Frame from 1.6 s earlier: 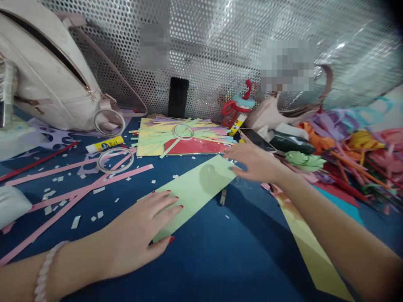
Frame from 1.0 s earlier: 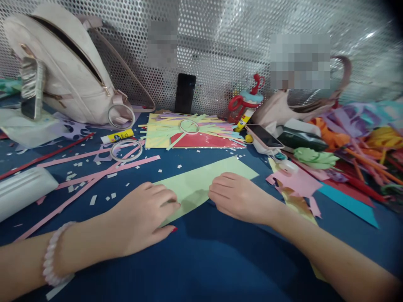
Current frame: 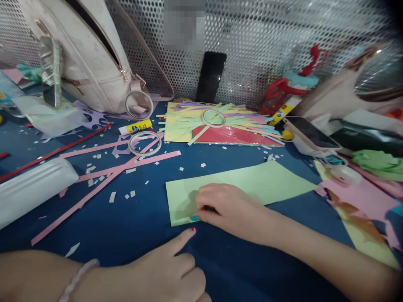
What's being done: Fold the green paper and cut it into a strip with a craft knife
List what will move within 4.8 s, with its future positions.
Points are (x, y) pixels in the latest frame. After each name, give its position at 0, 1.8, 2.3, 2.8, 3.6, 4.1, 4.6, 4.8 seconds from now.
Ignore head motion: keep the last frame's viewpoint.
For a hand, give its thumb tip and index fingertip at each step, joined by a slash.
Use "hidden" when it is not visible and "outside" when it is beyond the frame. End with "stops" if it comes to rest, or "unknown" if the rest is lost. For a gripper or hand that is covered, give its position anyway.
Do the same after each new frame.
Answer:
light green paper sheet: (233, 184) (219, 183) (221, 181) stops
right hand: (196, 211)/(211, 217) (184, 222)/(194, 228) (186, 217)/(195, 222) stops

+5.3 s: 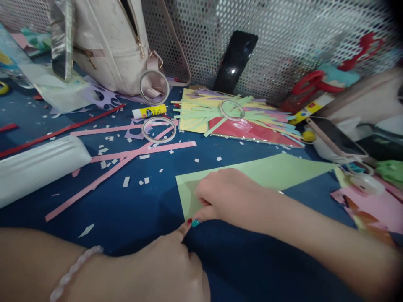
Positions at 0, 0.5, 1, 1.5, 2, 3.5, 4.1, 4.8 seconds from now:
light green paper sheet: (249, 172) (227, 186) (228, 188) (201, 193) stops
green craft knife: (274, 197) (274, 197) (274, 197) (274, 197) (274, 197) (298, 181) (330, 189) (330, 189)
right hand: (197, 217)/(214, 212) (234, 204)/(249, 198) (235, 206)/(244, 210) (206, 215)/(222, 211) (233, 209)/(254, 204) (302, 199)/(276, 173) (263, 207)/(270, 201) (294, 194)/(307, 188)

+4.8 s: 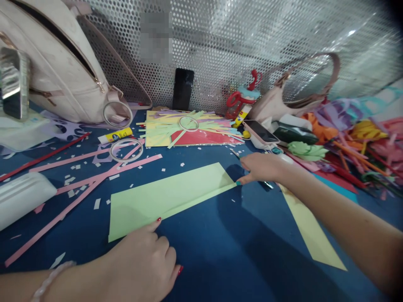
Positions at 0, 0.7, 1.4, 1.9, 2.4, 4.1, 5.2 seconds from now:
light green paper sheet: (173, 195) (171, 197) (176, 192) (202, 203) (197, 210) (193, 207) (193, 207)
green craft knife: (263, 182) (263, 182) (263, 182) (263, 182) (250, 167) hidden hidden
left hand: (169, 260)/(158, 276) (172, 267)/(159, 278) (170, 258)/(160, 270) (184, 260)/(205, 249) (180, 257)/(202, 240) (175, 246)/(202, 239) (175, 248)/(202, 239)
right hand: (239, 179)/(246, 172) (225, 191)/(216, 191) (222, 188)/(216, 190) (222, 181)/(209, 171) (257, 171)/(257, 170) unknown

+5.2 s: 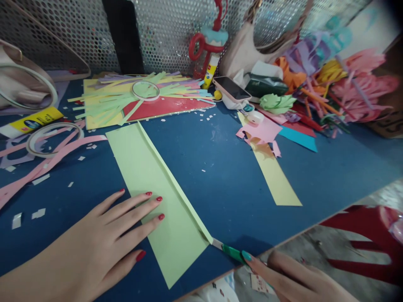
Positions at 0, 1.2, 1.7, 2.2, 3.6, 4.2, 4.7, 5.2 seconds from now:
green craft knife: hidden hidden hidden hidden (200, 202) (193, 192) (187, 184) (181, 174)
left hand: (137, 239)/(167, 221) (137, 242)/(166, 222) (137, 240)/(167, 221) (137, 239)/(168, 221) (138, 242)/(167, 222) (144, 247)/(167, 222) (138, 243)/(166, 220) (150, 249)/(167, 220)

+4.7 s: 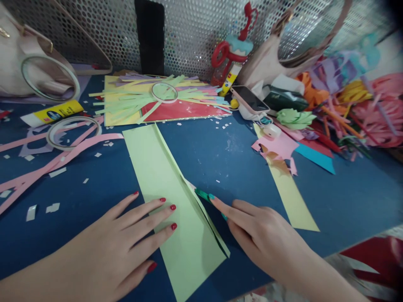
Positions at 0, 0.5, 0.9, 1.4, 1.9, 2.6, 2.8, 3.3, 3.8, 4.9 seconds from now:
green craft knife: (204, 195) (199, 184) (195, 179) (197, 184) (200, 198) (198, 192) (194, 187) (183, 174) (172, 158) (192, 143)
left hand: (147, 252)/(178, 231) (160, 261)/(179, 231) (161, 262)/(179, 233) (159, 269)/(183, 244) (155, 221)/(172, 187) (159, 219)/(179, 182) (158, 218)/(180, 182) (158, 218)/(179, 182) (158, 218)/(178, 182) (149, 184)/(146, 187)
right hand: (230, 215)/(210, 199) (223, 200)/(204, 187) (219, 193)/(200, 181) (223, 201)/(204, 188) (229, 218)/(206, 204) (224, 212)/(203, 196) (219, 205)/(200, 192) (207, 189)/(191, 178) (193, 172)/(179, 160) (179, 184)/(159, 165)

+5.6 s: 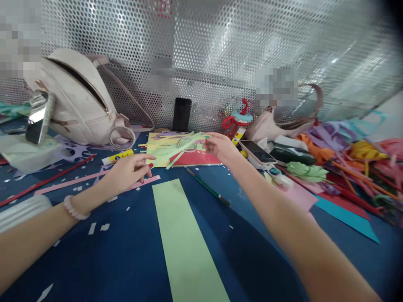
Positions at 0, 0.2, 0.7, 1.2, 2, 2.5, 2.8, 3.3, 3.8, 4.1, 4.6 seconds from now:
narrow light green paper strip: (180, 148) (169, 149) (170, 151) (177, 153) (180, 157) (175, 150) stops
thin tape roll: (186, 144) (186, 144) (195, 139) (204, 134) (200, 136) (199, 137) (197, 137) (194, 138) (191, 141) stops
left hand: (152, 166)/(155, 162) (148, 164)/(149, 162) (149, 167)/(152, 162) (153, 168)/(155, 169) (158, 174)/(164, 171) (159, 177)/(166, 176) (160, 177)/(167, 170) (160, 172)/(163, 168) (154, 170)/(154, 166) (153, 171)/(159, 165) (154, 168)/(148, 160)
right hand: (205, 139)/(202, 137) (194, 135)/(193, 130) (199, 146)/(192, 139) (208, 140)/(202, 134) (205, 142)/(198, 136) (204, 142)/(197, 137) (201, 143)/(194, 139) (197, 144)/(190, 142) (195, 147)/(187, 145) stops

